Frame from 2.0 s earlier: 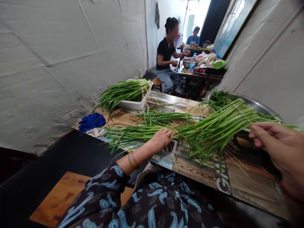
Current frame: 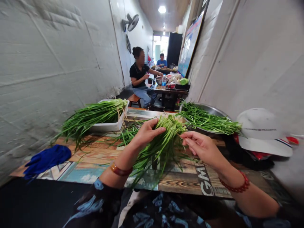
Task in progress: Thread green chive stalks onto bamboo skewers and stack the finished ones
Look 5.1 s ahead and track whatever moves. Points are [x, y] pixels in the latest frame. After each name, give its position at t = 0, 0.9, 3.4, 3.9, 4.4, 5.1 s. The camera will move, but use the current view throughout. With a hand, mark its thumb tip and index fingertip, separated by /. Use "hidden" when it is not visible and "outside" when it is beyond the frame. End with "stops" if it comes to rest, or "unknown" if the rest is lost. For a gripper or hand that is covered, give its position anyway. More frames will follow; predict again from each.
skewer of green chives: [166, 138] [176, 134] hidden [87, 164] [94, 161] [85, 162]
skewer of green chives: [157, 141] [168, 137] hidden [79, 166] [87, 164] [80, 165]
left hand: [169, 129]/[169, 126] [183, 122]/[184, 113] [95, 146]/[104, 139] [62, 159]/[88, 146] [83, 164]/[91, 148] [104, 161]/[112, 145]
right hand: [185, 139]/[180, 139] [193, 125]/[194, 129] unknown

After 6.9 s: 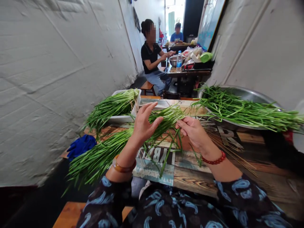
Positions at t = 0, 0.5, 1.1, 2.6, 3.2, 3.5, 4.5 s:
skewer of green chives: [161, 120] [169, 152] [176, 150] [179, 148] [179, 146] [180, 146] [183, 144]
single chive stalk: hidden hidden hidden [183, 115] [182, 122] [187, 122] [188, 124]
left hand: [161, 118]/[159, 107] [173, 149]/[173, 148] [176, 115]/[176, 116] [181, 116]/[184, 115] [182, 124]/[180, 126] [189, 126]/[188, 126] [189, 125]/[189, 129]
right hand: [175, 121]/[177, 126] [189, 145]/[190, 153] [191, 145]/[195, 151] [193, 141]/[198, 149] [197, 140]/[201, 147] stops

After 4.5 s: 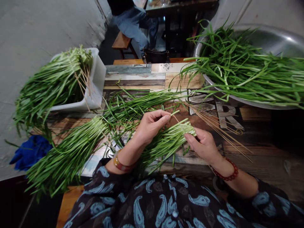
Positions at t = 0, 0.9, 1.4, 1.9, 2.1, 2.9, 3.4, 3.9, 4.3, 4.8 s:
single chive stalk: [172, 114] [172, 113] [173, 114] [178, 122] hidden hidden hidden hidden hidden hidden
single chive stalk: hidden hidden hidden hidden hidden [168, 93] [166, 99] [172, 113] stops
left hand: [173, 117]/[173, 121] [171, 116]/[171, 118] [173, 117]/[171, 124] [179, 125]/[178, 129] [181, 128]/[180, 129] [165, 96]/[167, 96] [166, 103]/[165, 101] [172, 116]/[170, 119] stops
right hand: [185, 135]/[190, 143] [184, 136]/[187, 143] [184, 136]/[188, 143] [184, 134]/[188, 142] [183, 135]/[188, 142] [181, 134]/[185, 142] [182, 134]/[188, 142] [183, 135]/[188, 144] [183, 135]/[188, 144] [183, 135]/[183, 142]

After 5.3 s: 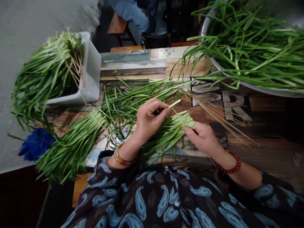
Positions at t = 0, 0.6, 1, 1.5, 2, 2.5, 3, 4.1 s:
skewer of green chives: [169, 132] [169, 132] [167, 133] [164, 132] [162, 129] [162, 133] [167, 139] [169, 131]
single chive stalk: [173, 105] [178, 109] hidden hidden hidden hidden hidden hidden
single chive stalk: hidden hidden hidden hidden hidden hidden [139, 90] [173, 100]
left hand: [170, 109]/[170, 112] [174, 113]/[175, 114] [174, 115]/[173, 121] [176, 117]/[171, 120] [167, 106]/[167, 101] [134, 110]/[137, 106] [137, 95]/[140, 93] [176, 103]/[173, 102]
right hand: [184, 128]/[185, 135] [183, 126]/[189, 136] [182, 126]/[188, 135] [184, 125]/[184, 130] [187, 120]/[187, 126] [192, 121]/[191, 125] [196, 130]/[197, 133] [196, 125]/[191, 126]

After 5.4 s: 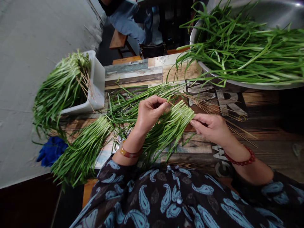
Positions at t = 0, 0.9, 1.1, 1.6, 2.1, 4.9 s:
skewer of green chives: [170, 127] [168, 127] [167, 129] [168, 133] [168, 144] [38, 179]
left hand: [169, 104]/[168, 106] [174, 109]/[170, 113] [174, 114]/[174, 109] [179, 110]/[163, 118] [181, 117]/[162, 129] unknown
right hand: [191, 122]/[189, 126] [190, 121]/[188, 127] [190, 123]/[188, 127] [196, 120]/[190, 121] [201, 120]/[196, 125] [78, 155]/[73, 157]

